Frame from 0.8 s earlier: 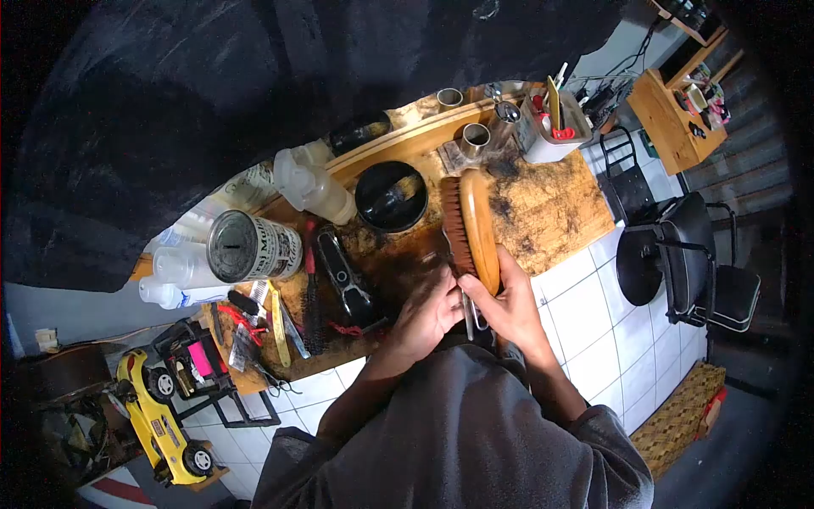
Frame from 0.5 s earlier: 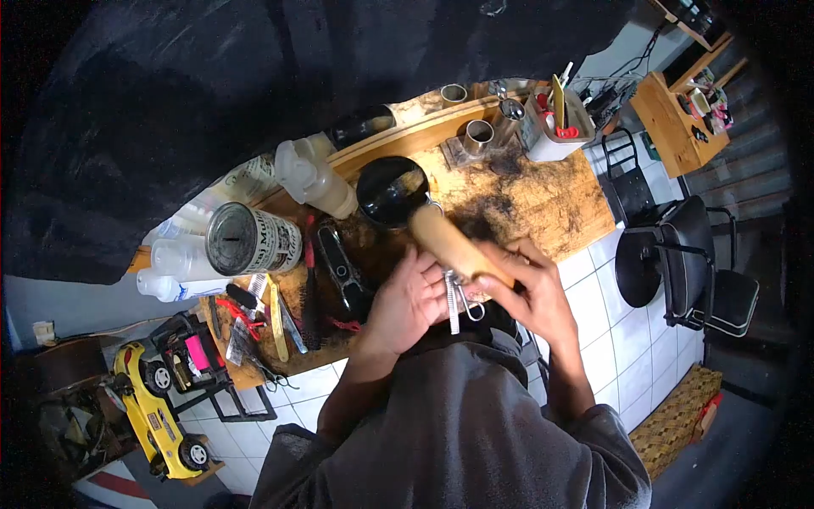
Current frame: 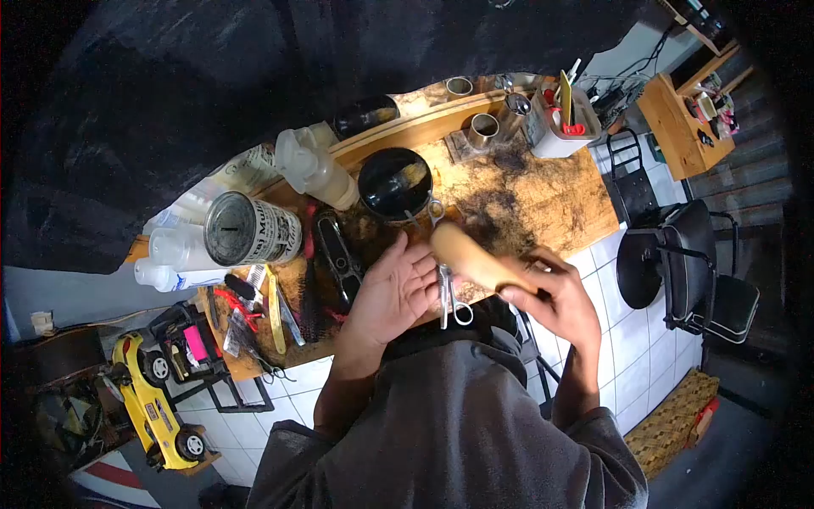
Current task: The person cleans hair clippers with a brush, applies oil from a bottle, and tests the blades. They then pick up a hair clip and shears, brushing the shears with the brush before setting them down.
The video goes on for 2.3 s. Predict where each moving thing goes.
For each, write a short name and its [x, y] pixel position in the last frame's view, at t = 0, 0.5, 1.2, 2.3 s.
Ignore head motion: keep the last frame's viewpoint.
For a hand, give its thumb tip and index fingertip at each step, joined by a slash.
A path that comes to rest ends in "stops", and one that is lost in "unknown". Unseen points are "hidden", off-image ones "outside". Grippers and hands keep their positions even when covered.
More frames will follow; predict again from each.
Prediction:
wooden bristle brush: [478, 261] [466, 285] [465, 358] [470, 279]
silver barber shears: [446, 277] [446, 251] [448, 257] [475, 251]
left hand: [401, 233]/[451, 238] [399, 230]/[448, 229] [425, 240]/[453, 232] [463, 297]/[457, 256]
right hand: [504, 297]/[502, 262] [504, 315]/[496, 281] [513, 367]/[492, 337] [496, 315]/[496, 280]

